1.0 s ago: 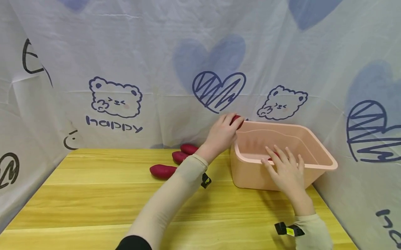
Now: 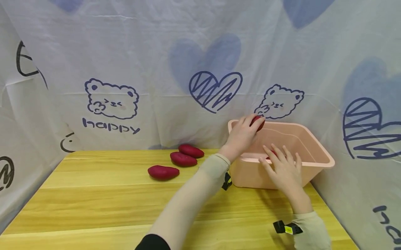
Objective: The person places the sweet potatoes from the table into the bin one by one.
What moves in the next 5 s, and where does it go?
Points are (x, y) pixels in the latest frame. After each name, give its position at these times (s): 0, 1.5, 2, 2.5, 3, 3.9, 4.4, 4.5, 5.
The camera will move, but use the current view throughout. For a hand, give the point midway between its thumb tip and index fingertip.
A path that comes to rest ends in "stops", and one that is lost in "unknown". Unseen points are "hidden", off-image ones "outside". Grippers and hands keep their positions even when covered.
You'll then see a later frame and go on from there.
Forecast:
dark red sweet potato: (256, 124) (254, 136) (243, 154) stops
left hand: (257, 125) (254, 131) (253, 132) (248, 132) (236, 139) (206, 161) (186, 171) (183, 172) (175, 173)

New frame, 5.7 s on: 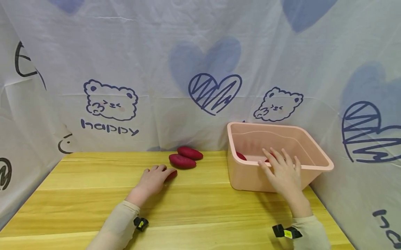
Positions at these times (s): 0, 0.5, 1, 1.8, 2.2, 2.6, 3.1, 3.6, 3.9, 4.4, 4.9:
dark red sweet potato: (163, 174) (166, 170) (174, 159) (200, 143) (216, 135) (232, 129) (250, 129) (257, 135) (256, 137) (256, 139) hidden
left hand: (172, 172) (174, 167) (182, 159) (205, 147) (218, 135) (232, 131) (248, 131) (255, 136) stops

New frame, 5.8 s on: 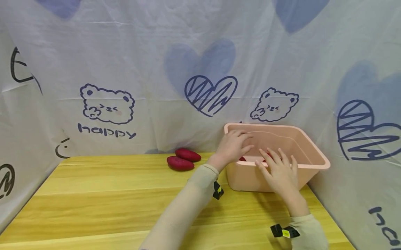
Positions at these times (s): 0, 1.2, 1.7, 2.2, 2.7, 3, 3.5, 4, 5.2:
dark red sweet potato: (180, 164) (180, 164) (180, 164) (180, 164) (180, 165) (179, 165) (178, 166) (178, 164) (191, 152)
left hand: (249, 139) (226, 147) (208, 155) (197, 159) (192, 163) (189, 164) (187, 164) (188, 162) (199, 152)

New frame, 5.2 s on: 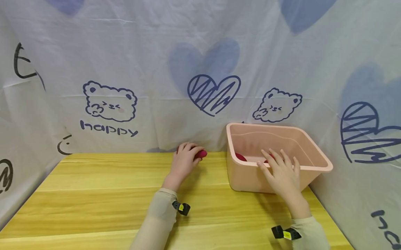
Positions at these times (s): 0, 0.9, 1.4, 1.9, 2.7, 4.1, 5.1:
dark red sweet potato: (193, 151) (205, 135) (215, 130) (228, 129) (248, 137) (246, 159) (246, 159)
left hand: (201, 151) (212, 136) (222, 132) (236, 132) (254, 140) (253, 143) (242, 135)

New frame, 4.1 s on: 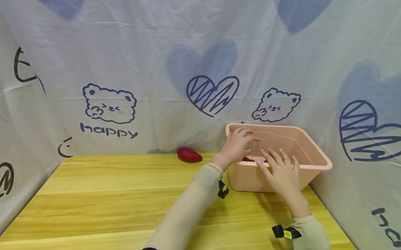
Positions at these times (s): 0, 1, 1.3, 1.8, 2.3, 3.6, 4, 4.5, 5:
left hand: (252, 143) (241, 135) (235, 134) (220, 140) (208, 146) (196, 154) stops

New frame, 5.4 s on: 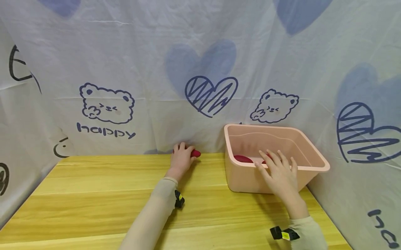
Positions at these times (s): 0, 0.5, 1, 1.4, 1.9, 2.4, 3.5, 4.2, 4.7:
dark red sweet potato: (187, 151) (194, 144) (201, 136) (209, 131) (220, 129) (230, 129) (243, 137) (244, 138) (245, 159)
left hand: (195, 151) (200, 144) (207, 137) (214, 132) (223, 130) (232, 131) (244, 138) stops

